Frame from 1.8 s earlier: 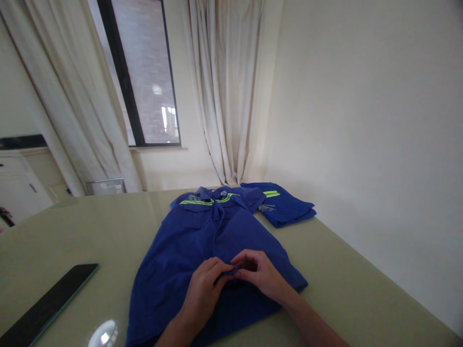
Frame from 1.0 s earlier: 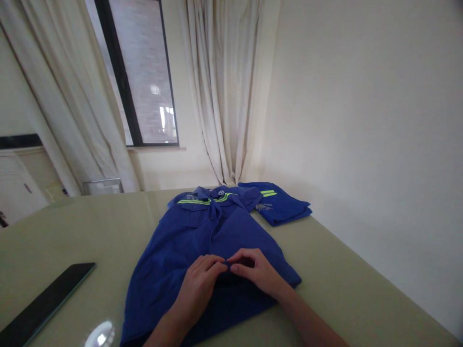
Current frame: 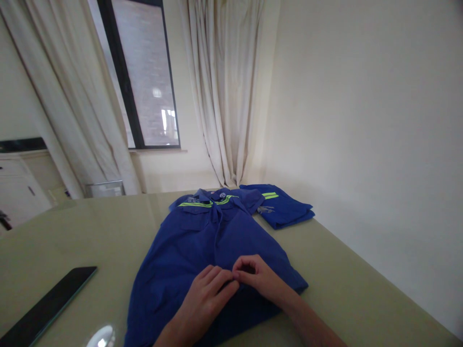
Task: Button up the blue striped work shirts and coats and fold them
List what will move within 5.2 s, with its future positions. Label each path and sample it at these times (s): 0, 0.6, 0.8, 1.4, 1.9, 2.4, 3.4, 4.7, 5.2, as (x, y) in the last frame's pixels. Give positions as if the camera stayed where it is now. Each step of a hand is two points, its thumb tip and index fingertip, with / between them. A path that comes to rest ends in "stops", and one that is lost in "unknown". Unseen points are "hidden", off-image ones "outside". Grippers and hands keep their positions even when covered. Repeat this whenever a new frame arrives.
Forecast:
blue short-sleeved work shirt with neon stripes: (214, 247) (214, 249) (216, 247) (216, 245) (215, 251) (213, 250) (214, 262) (216, 260) (216, 258)
left hand: (234, 290)/(240, 285) (231, 287)/(237, 289) (231, 279)/(229, 276) (221, 269)/(223, 265) (144, 319)/(157, 305) (121, 337)/(137, 315) unknown
right hand: (232, 274)/(233, 278) (232, 265)/(234, 272) (231, 268)/(233, 276) (242, 252)/(239, 259) (257, 286)/(251, 283) (283, 286)/(268, 268) (297, 292)/(285, 283) (225, 276)/(221, 262) (223, 282)/(216, 273)

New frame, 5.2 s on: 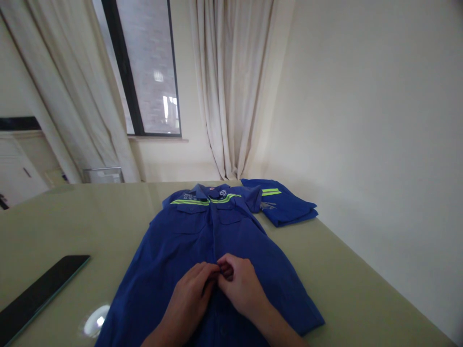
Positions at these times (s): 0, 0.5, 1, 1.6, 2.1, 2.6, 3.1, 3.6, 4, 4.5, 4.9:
blue short-sleeved work shirt with neon stripes: (214, 254) (212, 255) (212, 254) (210, 254) (209, 252) (211, 255) (208, 277) (214, 268) (217, 260) (219, 262) (217, 264)
left hand: (212, 279)/(220, 277) (206, 277)/(216, 277) (216, 267)/(218, 270) (215, 272)/(213, 269) (213, 273)/(221, 271) (210, 266)/(214, 272) (200, 294)/(212, 270) (210, 260)/(212, 256) (213, 255)/(217, 250) (214, 251)/(215, 255) (214, 255)/(216, 249)
right hand: (221, 279)/(214, 269) (219, 275)/(212, 270) (218, 273)/(215, 274) (217, 273)/(214, 278) (219, 264)/(219, 265) (218, 267)/(215, 269) (203, 262)/(215, 264) (222, 250)/(220, 249) (222, 245)/(221, 248) (224, 241)/(222, 245) (218, 253)/(216, 250)

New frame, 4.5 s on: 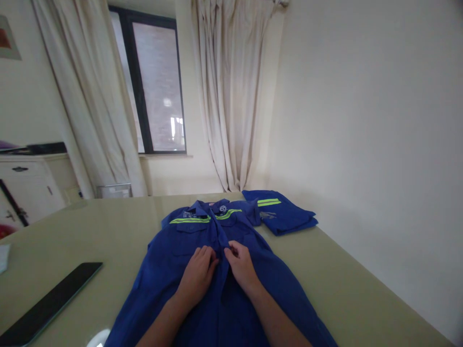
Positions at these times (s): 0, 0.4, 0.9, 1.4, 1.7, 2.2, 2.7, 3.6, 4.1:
blue short-sleeved work shirt with neon stripes: (219, 270) (218, 272) (216, 274) (217, 272) (217, 271) (216, 271) (216, 274) (217, 287) (216, 282)
left hand: (215, 259)/(216, 263) (215, 263)/(217, 258) (212, 264)/(219, 254) (212, 262)/(221, 255) (214, 261)/(224, 257) (217, 258)/(218, 262) (213, 265)/(214, 265) (214, 287)/(214, 266) (212, 255)/(214, 254)
right hand: (224, 249)/(223, 254) (218, 260)/(217, 257) (219, 259)/(215, 267) (222, 259)/(217, 259) (225, 261)/(216, 261) (223, 262)/(217, 263) (220, 261)/(217, 260) (209, 251)/(214, 249) (223, 248)/(217, 251)

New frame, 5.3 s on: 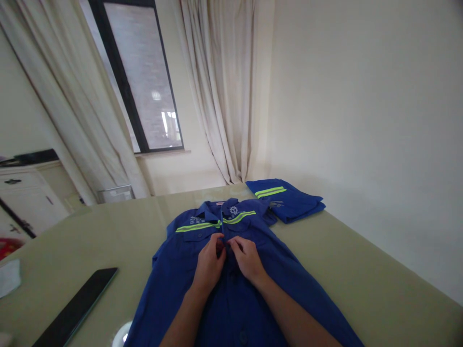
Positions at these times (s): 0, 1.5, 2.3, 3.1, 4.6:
blue short-sleeved work shirt with neon stripes: (230, 276) (227, 270) (228, 269) (229, 269) (231, 287)
left hand: (223, 248)/(226, 239) (224, 246)/(226, 240) (223, 249)/(228, 240) (224, 247)/(228, 241) (225, 265)/(229, 267)
right hand: (230, 241)/(225, 248) (231, 248)/(227, 249) (232, 250)/(228, 248) (232, 247)/(228, 248) (229, 258)/(231, 263)

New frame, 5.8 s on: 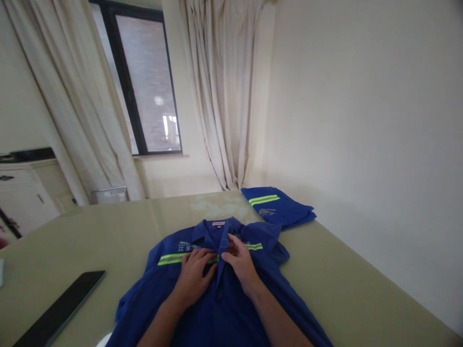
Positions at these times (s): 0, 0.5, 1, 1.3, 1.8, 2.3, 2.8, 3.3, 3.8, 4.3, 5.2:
blue short-sleeved work shirt with neon stripes: (221, 299) (216, 301) (215, 301) (214, 300) (215, 297) (215, 297) (214, 298) (216, 298) (218, 299) (218, 302) (224, 284)
left hand: (213, 265)/(218, 259) (212, 259)/(215, 259) (211, 261)/(217, 261) (210, 260)/(215, 258) (215, 257)/(213, 252) (214, 257)/(211, 254) (214, 256)/(210, 251) (213, 261)/(218, 257) (203, 258)/(211, 247) (197, 250)/(204, 252) (151, 271)/(157, 265)
right hand: (223, 253)/(222, 237) (225, 260)/(220, 243) (222, 261)/(214, 247) (218, 258)/(211, 249) (221, 262)/(215, 253) (220, 261)/(215, 262) (219, 259)/(216, 261) (219, 255)/(217, 259) (215, 251)/(215, 253) (222, 249)/(221, 250) (224, 233)/(228, 225)

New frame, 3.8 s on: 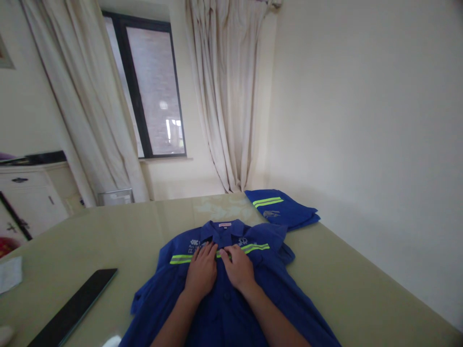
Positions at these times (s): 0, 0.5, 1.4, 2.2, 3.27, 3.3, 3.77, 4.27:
blue short-sleeved work shirt with neon stripes: (224, 296) (225, 298) (230, 282) (230, 293) (219, 286) (219, 286) (218, 284) (221, 287)
left hand: (209, 256)/(216, 245) (203, 248)/(210, 250) (160, 268)/(165, 263) (163, 253)/(168, 246) (208, 261)/(204, 246) (208, 260)/(204, 246) unknown
right hand: (221, 249)/(221, 251) (228, 247)/(227, 248) (229, 233)/(233, 225) (216, 285)/(215, 262) (269, 224)/(265, 226) (269, 224)/(265, 225) (257, 218)/(260, 220) (293, 219)/(292, 215)

